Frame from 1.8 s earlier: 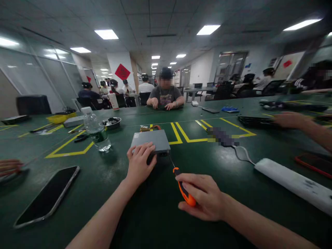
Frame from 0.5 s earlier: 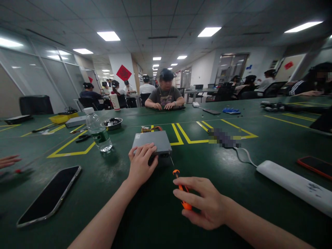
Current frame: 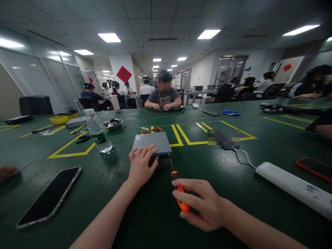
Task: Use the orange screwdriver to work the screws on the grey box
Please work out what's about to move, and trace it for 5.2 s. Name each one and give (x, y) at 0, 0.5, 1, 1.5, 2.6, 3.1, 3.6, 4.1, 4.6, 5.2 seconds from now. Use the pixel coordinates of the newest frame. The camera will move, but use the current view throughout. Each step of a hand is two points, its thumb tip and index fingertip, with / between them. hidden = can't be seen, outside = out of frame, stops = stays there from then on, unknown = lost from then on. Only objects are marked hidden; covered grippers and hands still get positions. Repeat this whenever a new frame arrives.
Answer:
right hand: (185, 215)/(176, 197) (185, 214)/(179, 196) (184, 214)/(183, 195) (186, 212)/(185, 197) (188, 216)/(180, 194) (187, 214)/(177, 195) (188, 213)/(177, 197) (186, 216)/(178, 197) (187, 214)/(181, 198) (186, 219)/(184, 195)

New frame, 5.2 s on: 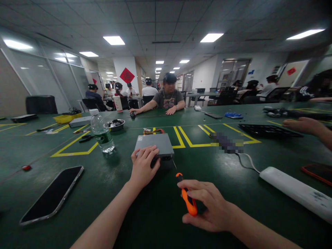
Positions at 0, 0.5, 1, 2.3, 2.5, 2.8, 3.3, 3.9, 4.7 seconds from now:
right hand: (189, 221)/(187, 197) (191, 219)/(187, 196) (190, 219)/(185, 199) (186, 217)/(186, 199) (188, 219)/(178, 200) (187, 217)/(185, 200) (189, 222)/(186, 198) (187, 220)/(180, 197) (187, 221)/(184, 197)

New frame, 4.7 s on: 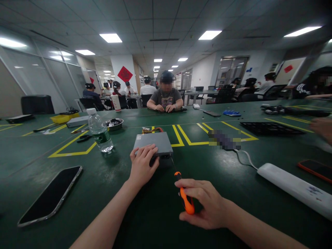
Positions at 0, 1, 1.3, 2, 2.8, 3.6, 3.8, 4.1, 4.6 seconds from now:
orange and black screwdriver: (183, 190) (183, 192) (173, 193) (168, 194) (166, 194) stops
right hand: (186, 218)/(183, 194) (187, 219)/(184, 199) (176, 222)/(173, 200) (170, 224)/(165, 206) (169, 225)/(159, 206) (168, 227)/(163, 208) (167, 222)/(161, 210) (168, 226)/(163, 209) (167, 224)/(159, 210)

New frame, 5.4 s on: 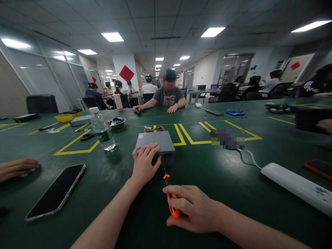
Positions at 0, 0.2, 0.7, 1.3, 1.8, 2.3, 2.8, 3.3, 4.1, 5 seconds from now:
right hand: (171, 225)/(170, 206) (170, 222)/(164, 208) (170, 220)/(166, 205) (171, 222)/(171, 206) (172, 224)/(170, 205) (174, 221)/(167, 203) (171, 220)/(163, 203) stops

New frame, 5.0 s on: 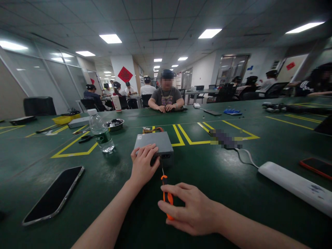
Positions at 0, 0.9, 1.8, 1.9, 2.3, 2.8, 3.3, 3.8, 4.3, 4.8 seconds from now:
right hand: (170, 220)/(162, 205) (171, 220)/(164, 203) (171, 218)/(163, 203) (171, 215)/(165, 202) (172, 219)/(164, 202) (170, 219)/(164, 202) (172, 220)/(167, 201) (172, 221)/(169, 199) (172, 221)/(170, 198) (171, 219)/(167, 199)

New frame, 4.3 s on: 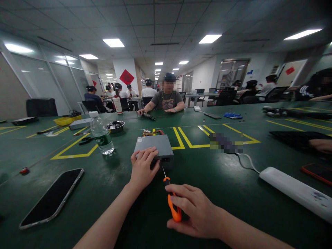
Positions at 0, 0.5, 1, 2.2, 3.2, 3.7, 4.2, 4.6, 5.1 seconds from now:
orange and black screwdriver: (171, 195) (170, 197) (167, 198) (176, 190) stops
right hand: (172, 228)/(170, 203) (171, 225)/(166, 204) (170, 227)/(163, 205) (175, 210)/(176, 193) (176, 209)/(171, 194) (174, 211)/(170, 196) (174, 220)/(172, 196) (173, 219)/(172, 197) (175, 216)/(174, 194)

